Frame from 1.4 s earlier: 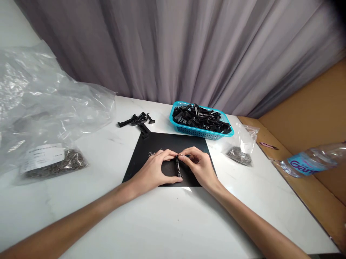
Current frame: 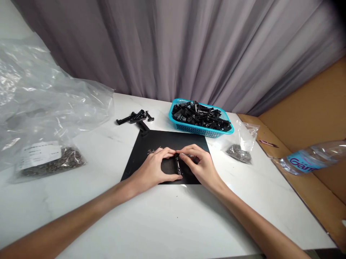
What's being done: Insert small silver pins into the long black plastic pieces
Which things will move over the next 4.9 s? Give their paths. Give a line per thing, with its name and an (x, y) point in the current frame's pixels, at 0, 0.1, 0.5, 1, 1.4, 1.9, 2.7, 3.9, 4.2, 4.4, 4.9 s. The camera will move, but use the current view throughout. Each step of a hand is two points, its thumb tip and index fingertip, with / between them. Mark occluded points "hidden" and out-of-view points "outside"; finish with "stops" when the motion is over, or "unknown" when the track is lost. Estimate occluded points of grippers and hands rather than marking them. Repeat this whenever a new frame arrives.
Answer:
long black plastic piece: (178, 164) (178, 164) (177, 164) (178, 164) (178, 164) (179, 165) (178, 165) (176, 157) (154, 128) (157, 133) (160, 138)
thin metal tool with white grip: hidden hidden hidden hidden hidden hidden (187, 153) (206, 152) hidden hidden hidden
left hand: (182, 177)/(177, 157) (182, 177)/(177, 156) (182, 177)/(178, 156) (181, 177)/(179, 155) (180, 177)/(179, 155) (181, 177)/(180, 155) (181, 176)/(180, 155) (179, 170)/(177, 148) (163, 134)/(151, 121) (165, 139)/(153, 124) (167, 146)/(158, 130)
right hand: (182, 154)/(176, 153) (183, 152)/(178, 151) (182, 154)/(179, 154) (180, 154)/(180, 155) (180, 154)/(180, 155) (178, 154)/(182, 156) (194, 143)/(192, 149) (210, 135)/(205, 146) (169, 156)/(165, 145) (165, 159)/(159, 148) (172, 158)/(167, 154)

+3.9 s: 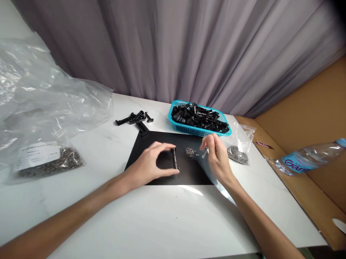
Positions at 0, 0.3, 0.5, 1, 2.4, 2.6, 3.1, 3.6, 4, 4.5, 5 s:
long black plastic piece: (175, 158) (153, 129) (156, 134) (159, 139) (161, 139) (159, 138) (163, 142) (169, 149) (169, 149) (167, 148) (169, 151)
left hand: (178, 171)/(176, 149) (162, 135)/(151, 122) (164, 140)/(153, 125) (166, 147)/(157, 131) (166, 147)/(158, 131) (165, 145)/(157, 129) (168, 151)/(161, 133) (170, 158)/(172, 138) (170, 158)/(173, 139) (166, 155)/(172, 137) (168, 159)/(173, 139)
right hand: (209, 136)/(203, 148) (168, 157)/(164, 146) (164, 160)/(158, 149) (171, 159)/(166, 155) (166, 162)/(164, 150) (162, 166)/(159, 151) (182, 146)/(179, 146) (178, 155)/(173, 154) (175, 157)/(173, 155) (173, 161)/(167, 158) (176, 162)/(172, 164)

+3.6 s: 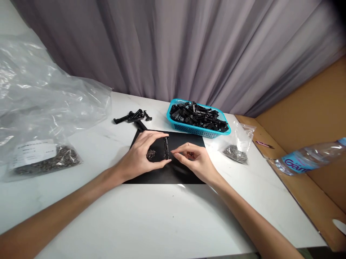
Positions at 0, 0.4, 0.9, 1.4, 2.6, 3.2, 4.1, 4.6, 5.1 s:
long black plastic piece: (167, 148) (167, 148) (165, 147) (167, 151) (167, 149) (169, 157) (170, 158) (169, 156) (169, 154)
left hand: (168, 157)/(170, 137) (168, 158)/(171, 138) (164, 154)/(170, 136) (166, 158)/(171, 138) (169, 160)/(171, 138) (168, 162)/(175, 144) (171, 166)/(174, 146) (168, 165)/(172, 144) (170, 163)/(172, 142)
right hand: (175, 154)/(171, 153) (173, 156)/(171, 155) (171, 161)/(165, 158) (173, 161)/(169, 163) (175, 157)/(172, 160) (174, 165)/(172, 169) (180, 159)/(178, 159) (174, 169)/(173, 169) (178, 160)/(178, 163)

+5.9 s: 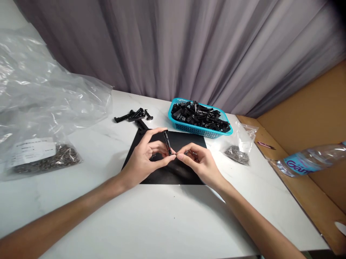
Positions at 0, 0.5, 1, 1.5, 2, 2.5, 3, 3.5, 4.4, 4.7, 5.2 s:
long black plastic piece: (168, 143) (169, 144) (165, 142) (164, 139) (171, 148) (171, 151) (171, 153) (172, 153) (171, 153) (170, 152) (172, 154)
left hand: (175, 158)/(167, 130) (176, 154)/(170, 136) (173, 152)/(164, 133) (173, 151)/(163, 130) (170, 158)/(175, 137) (169, 160)/(176, 139) (169, 160)/(177, 142) (170, 159)/(175, 142) (172, 163)/(175, 141) stops
right hand: (178, 154)/(180, 158) (178, 154)/(177, 157) (174, 154)/(175, 154) (176, 150)/(175, 154) (176, 156)/(175, 159) (174, 160)/(173, 163) (176, 162)/(173, 166) (179, 163)/(174, 166) (194, 147)/(187, 139) (191, 151)/(183, 148) (179, 165)/(175, 168)

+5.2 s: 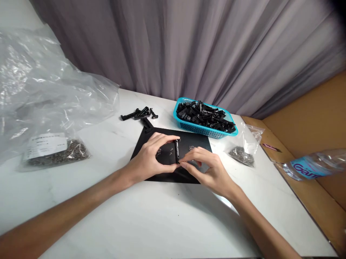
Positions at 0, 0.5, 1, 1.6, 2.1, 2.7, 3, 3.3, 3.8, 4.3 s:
long black plastic piece: (177, 152) (178, 160) (178, 162) (176, 154) (175, 149) (175, 149) (175, 151) (174, 150) (175, 154) (177, 153)
thin metal tool with white grip: hidden hidden hidden (198, 146) (195, 155) (185, 157) (183, 158) stops
left hand: (175, 161)/(180, 140) (175, 166)/(186, 149) (176, 166)/(185, 151) (178, 165)/(180, 143) (180, 163)/(177, 140) (180, 163)/(178, 140) (181, 163)/(177, 141) (180, 164)/(176, 141) (181, 167)/(177, 143) (182, 169)/(180, 144)
right hand: (184, 163)/(180, 165) (184, 171)/(182, 174) (180, 171)/(181, 176) (198, 152)/(191, 136) (196, 156)/(188, 140) (190, 153)/(188, 146) (188, 155)/(187, 152) (187, 157)/(186, 157) (184, 161)/(182, 161) (188, 157)/(185, 156)

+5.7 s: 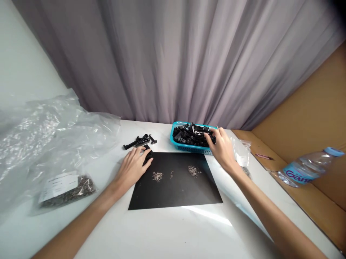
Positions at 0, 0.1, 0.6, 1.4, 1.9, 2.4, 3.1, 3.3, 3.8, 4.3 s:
long black plastic piece: (146, 148) (146, 148) (151, 152) (152, 153) (153, 151) (155, 152) (152, 157) (145, 160) (161, 153) (170, 167)
thin metal tool with white grip: hidden hidden (179, 175) (185, 167) (187, 166) (186, 168) (185, 168) (186, 168) (187, 166) (193, 161)
left hand: (151, 157)/(152, 152) (152, 157)/(153, 154) (154, 158)/(155, 158) (154, 154)/(152, 152) (156, 154)/(154, 151) (159, 153)/(156, 151) (153, 151)/(150, 145) (153, 151)/(143, 139) (162, 156)/(162, 151) (173, 164)/(176, 164)
right hand: (206, 134)/(207, 132) (197, 148)/(193, 147) (175, 185)/(171, 179) (184, 176)/(179, 175) (184, 174)/(181, 176) (183, 176)/(180, 178) (183, 176)/(179, 177) (183, 175)/(179, 177) (184, 174)/(181, 176) (187, 167)/(188, 171)

